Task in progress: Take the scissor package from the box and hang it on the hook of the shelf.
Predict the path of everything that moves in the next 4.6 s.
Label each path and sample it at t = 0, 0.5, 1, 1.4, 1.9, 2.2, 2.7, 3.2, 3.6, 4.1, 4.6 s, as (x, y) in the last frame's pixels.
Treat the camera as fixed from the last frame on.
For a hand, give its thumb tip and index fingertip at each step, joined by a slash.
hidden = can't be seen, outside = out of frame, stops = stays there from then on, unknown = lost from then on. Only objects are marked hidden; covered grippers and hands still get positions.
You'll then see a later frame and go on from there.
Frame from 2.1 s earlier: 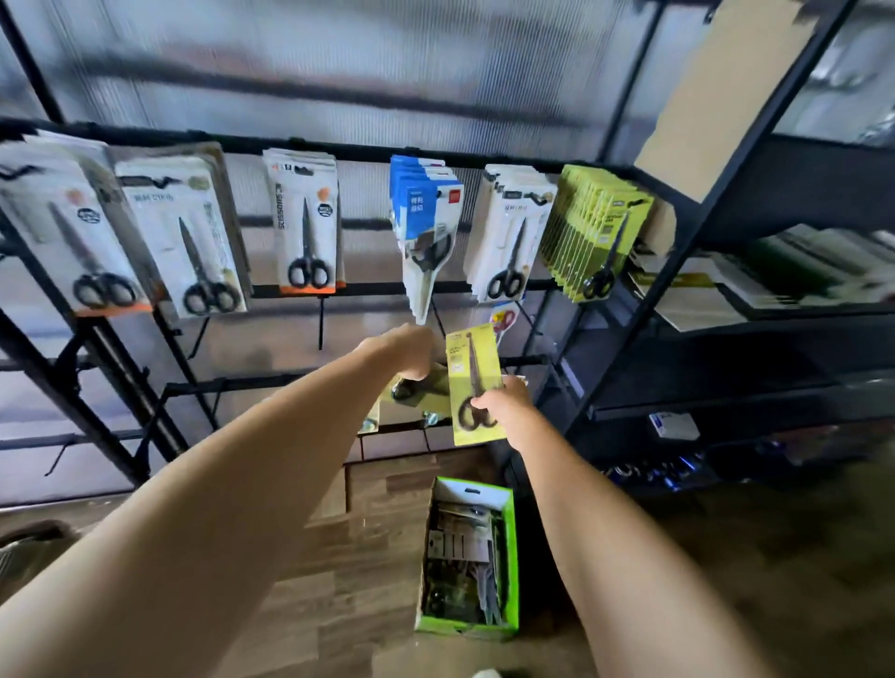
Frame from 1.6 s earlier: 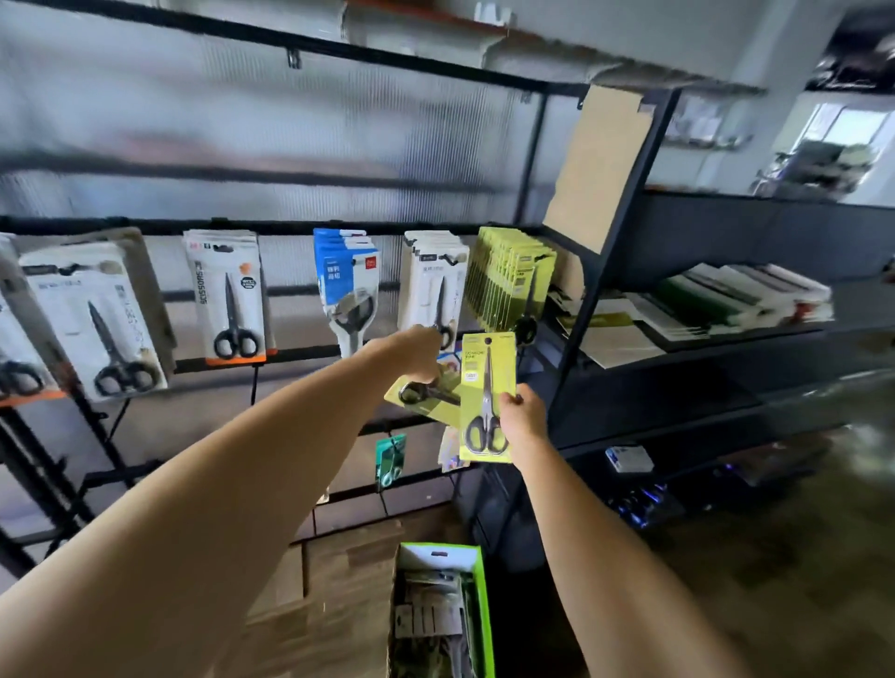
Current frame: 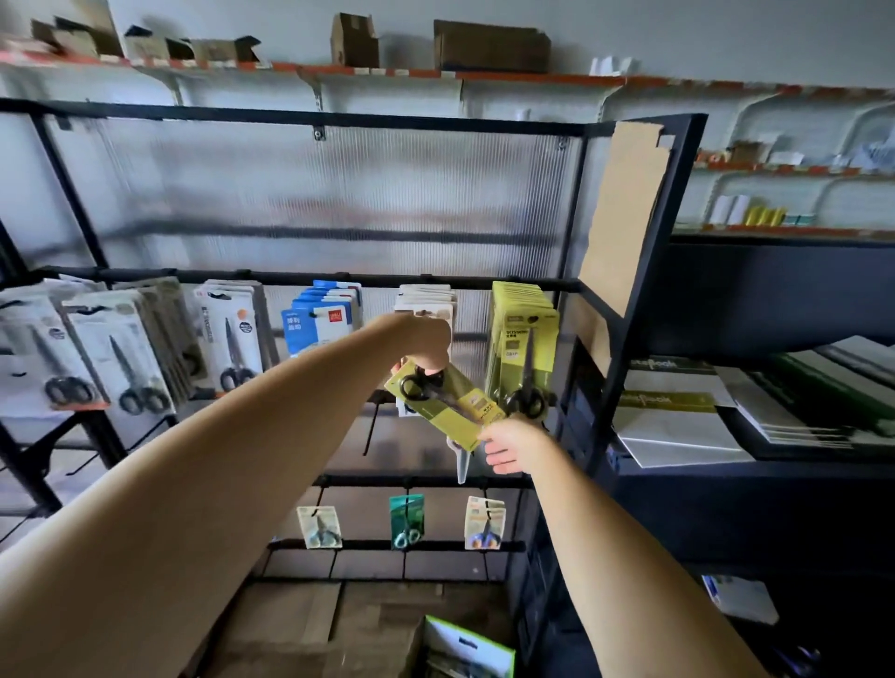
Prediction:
yellow-green scissor package: hidden (390, 432) (319, 522) (163, 525) (122, 503) (136, 485) (166, 467) (169, 457) (186, 436) (180, 455) (180, 455)
right hand: (476, 439)/(479, 446) (444, 433)/(444, 425) (330, 469)/(328, 475) (165, 483)/(159, 483) (128, 462)/(124, 466) (144, 446)/(143, 453) (154, 487)/(160, 491) (151, 479)/(156, 487) (151, 490)/(159, 497) (199, 565)/(213, 561) outside

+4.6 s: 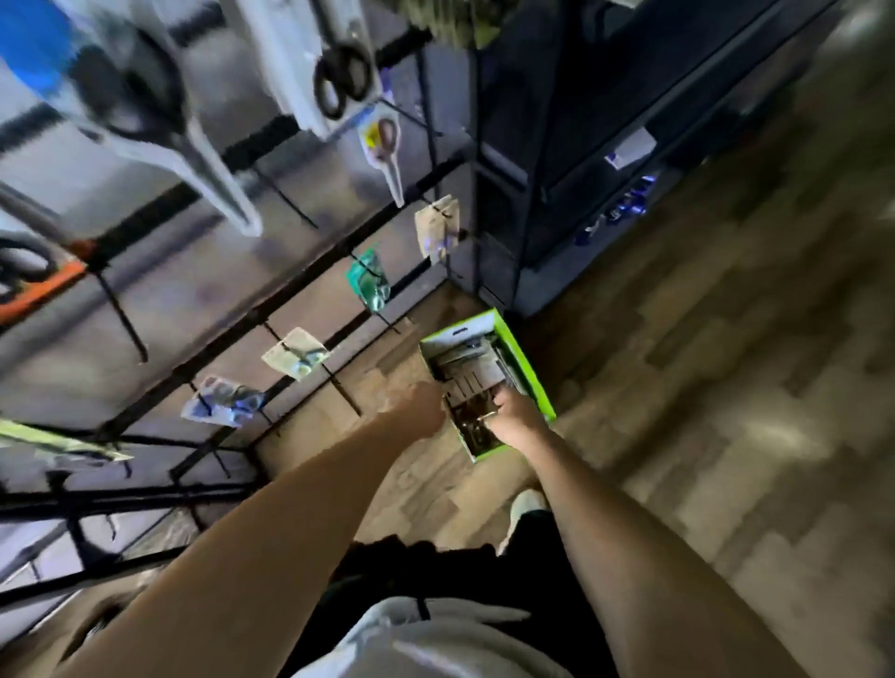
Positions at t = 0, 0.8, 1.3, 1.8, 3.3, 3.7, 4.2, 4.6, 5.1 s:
yellow-green scissor package: hidden hidden hidden hidden (490, 418) (490, 398) (531, 287) (497, 239) (360, 353)
yellow-green scissor package: hidden hidden hidden hidden (482, 414) (488, 390) (470, 346) (444, 275) (336, 343)
left hand: (440, 410)/(441, 394) (471, 361)/(475, 360) (461, 412)/(462, 409) (448, 445)/(449, 441) (465, 421)/(472, 424) (471, 394)/(472, 391) unknown
right hand: (487, 420)/(492, 412) (506, 396)/(511, 393) (490, 426)/(489, 417) (486, 430)/(479, 419) (497, 423)/(490, 422) (499, 411)/(495, 405) (521, 308)/(516, 300) (492, 251)/(485, 238) (365, 331)/(372, 327)

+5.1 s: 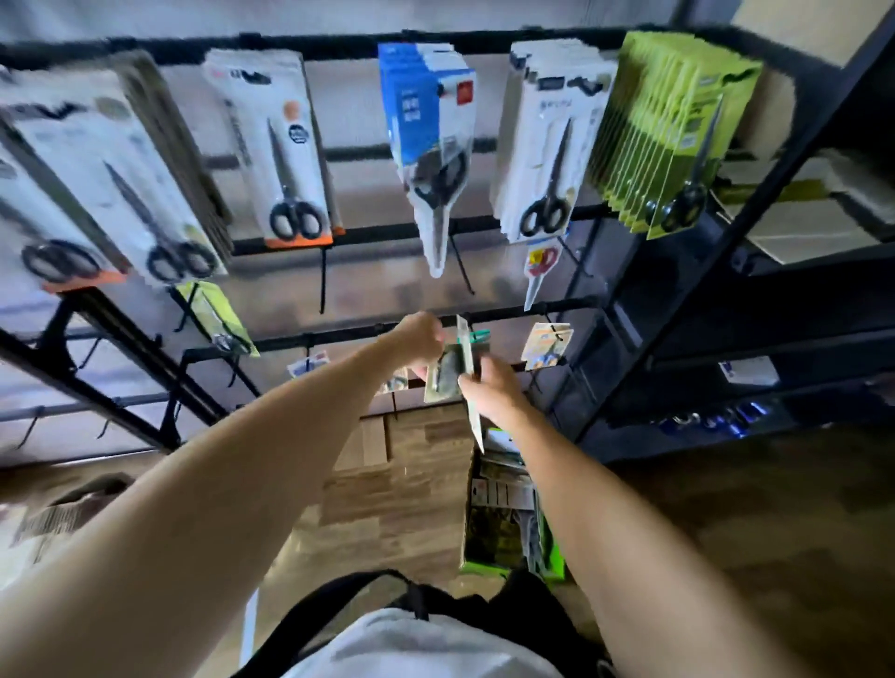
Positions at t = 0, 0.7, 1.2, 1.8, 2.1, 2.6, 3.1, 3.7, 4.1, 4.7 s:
yellow-green scissor package: (470, 384) (231, 500) (203, 443) (197, 391) (199, 383) (192, 349) (182, 312) stops
yellow-green scissor package: (445, 375) (105, 483) (44, 476) (82, 396) (87, 379) (47, 385) (54, 425) (99, 426) (116, 383) (135, 349)
left hand: (427, 344)/(435, 350) (168, 430)/(173, 438) (91, 423)/(110, 424) (109, 357)/(141, 351) (105, 347)/(136, 345) (81, 354)/(105, 347) (49, 380)/(83, 367) (85, 384)/(126, 366) (113, 354)/(153, 340) (114, 342)/(147, 334)
right hand: (470, 378)/(474, 379) (211, 432)/(233, 448) (214, 401)/(218, 402) (210, 362)/(214, 369) (213, 350)/(225, 355) (212, 360)/(256, 357) (183, 444)/(214, 432) (216, 391)/(213, 389) (204, 351)/(198, 348) (206, 344)/(230, 337)

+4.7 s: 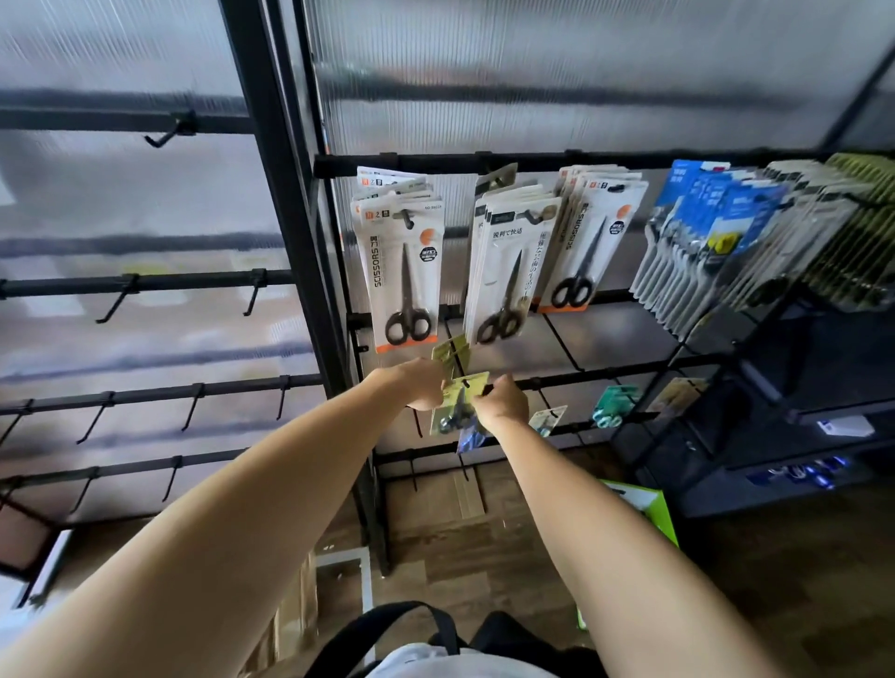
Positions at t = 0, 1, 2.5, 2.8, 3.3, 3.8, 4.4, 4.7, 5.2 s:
yellow-green scissor package: (460, 403) (455, 382) stops
yellow-green scissor package: hidden hidden hidden hidden (627, 594) (628, 596) (638, 573) (664, 556) (726, 510)
yellow-green scissor package: hidden hidden hidden hidden (620, 575) (612, 582) (625, 558) (646, 545) (711, 502)
left hand: (430, 396)/(439, 388) (763, 509)/(755, 513) (679, 528)/(673, 526) (640, 548)/(639, 548) (606, 566)/(601, 566) (596, 579)/(590, 573) (612, 542)/(612, 539) (637, 536)/(632, 535) (712, 491)/(700, 488)
right hand: (479, 397)/(490, 391) (806, 564)/(836, 578) (695, 565)/(695, 563) (662, 596)/(660, 588) (611, 599)/(609, 587) (612, 596)/(607, 593) (629, 575)/(626, 576) (664, 570)/(662, 555) (735, 517)/(736, 516)

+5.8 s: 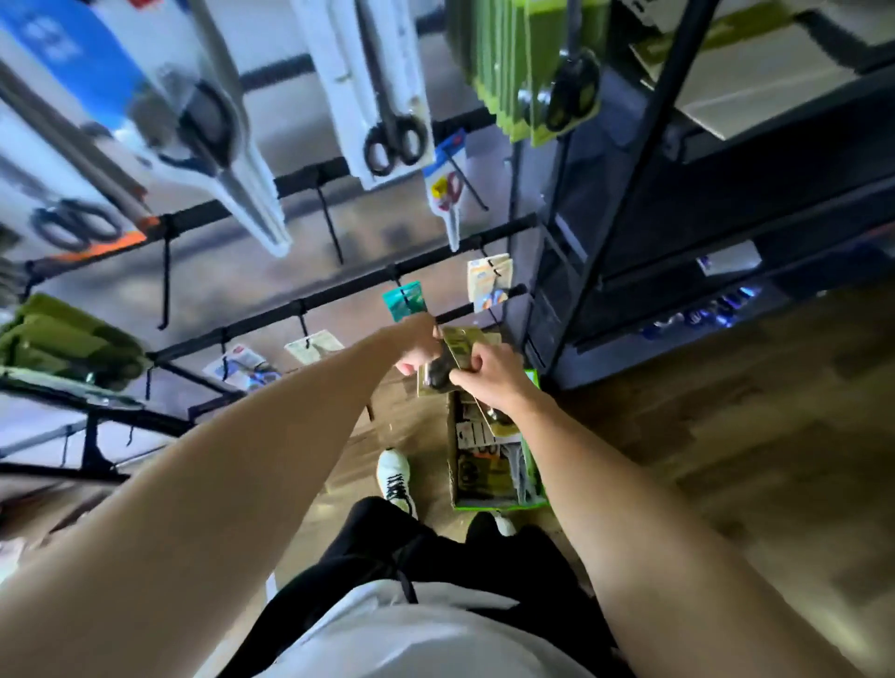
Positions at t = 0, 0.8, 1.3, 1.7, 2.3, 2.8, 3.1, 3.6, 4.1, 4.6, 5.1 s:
yellow-green scissor package: (478, 387) (230, 429) (130, 437) (142, 409) (133, 390) (113, 347) (113, 347) (113, 347) (113, 347) (113, 347) hidden
yellow-green scissor package: (447, 363) (94, 498) outside outside outside outside outside (35, 481) (62, 438) (58, 402) (68, 395)
left hand: (433, 349)/(433, 343) (61, 481)/(81, 457) outside outside outside outside outside outside outside outside (61, 495)/(92, 478)
right hand: (452, 372)/(476, 376) (177, 428)/(189, 411) (38, 446)/(56, 433) (53, 407)/(70, 392) (59, 396)/(104, 373) (54, 493)/(92, 458) (57, 502)/(77, 476) (21, 449)/(20, 458) (33, 391)/(23, 400) (52, 382)/(81, 371) (152, 484)/(174, 465)

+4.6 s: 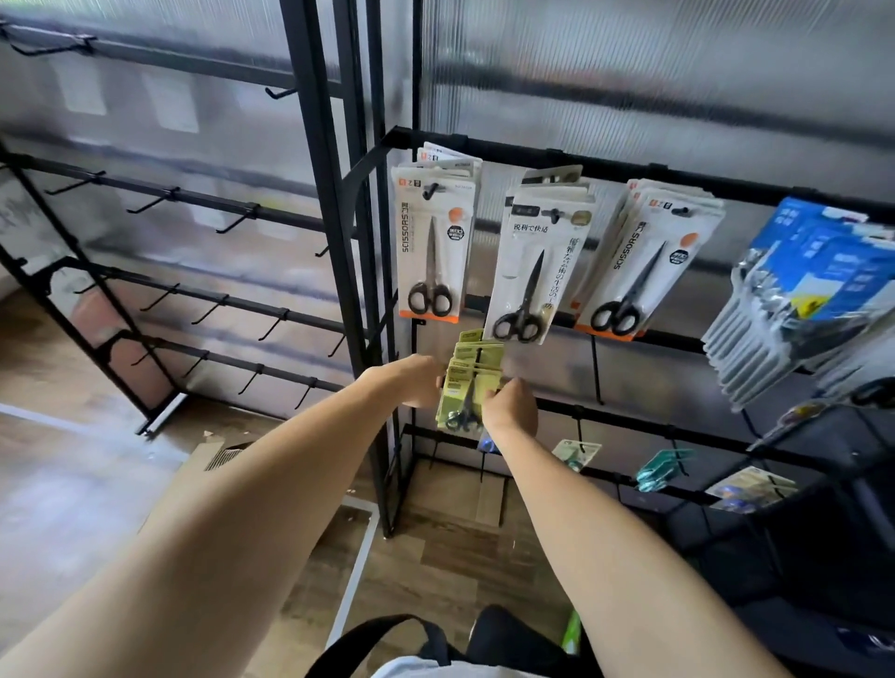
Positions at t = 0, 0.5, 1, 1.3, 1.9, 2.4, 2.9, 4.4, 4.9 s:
left hand: (429, 390)/(439, 385) (478, 477)/(485, 475) (648, 585)/(638, 560) (737, 651)/(725, 617) (776, 632)/(766, 621) (696, 650)/(694, 643) (624, 644)/(627, 641) (581, 653)/(596, 631) (585, 627)/(607, 612)
right hand: (493, 390)/(505, 391) (521, 508)/(533, 502) (662, 634)/(677, 630) outside outside outside outside (594, 676)/(596, 673) unknown

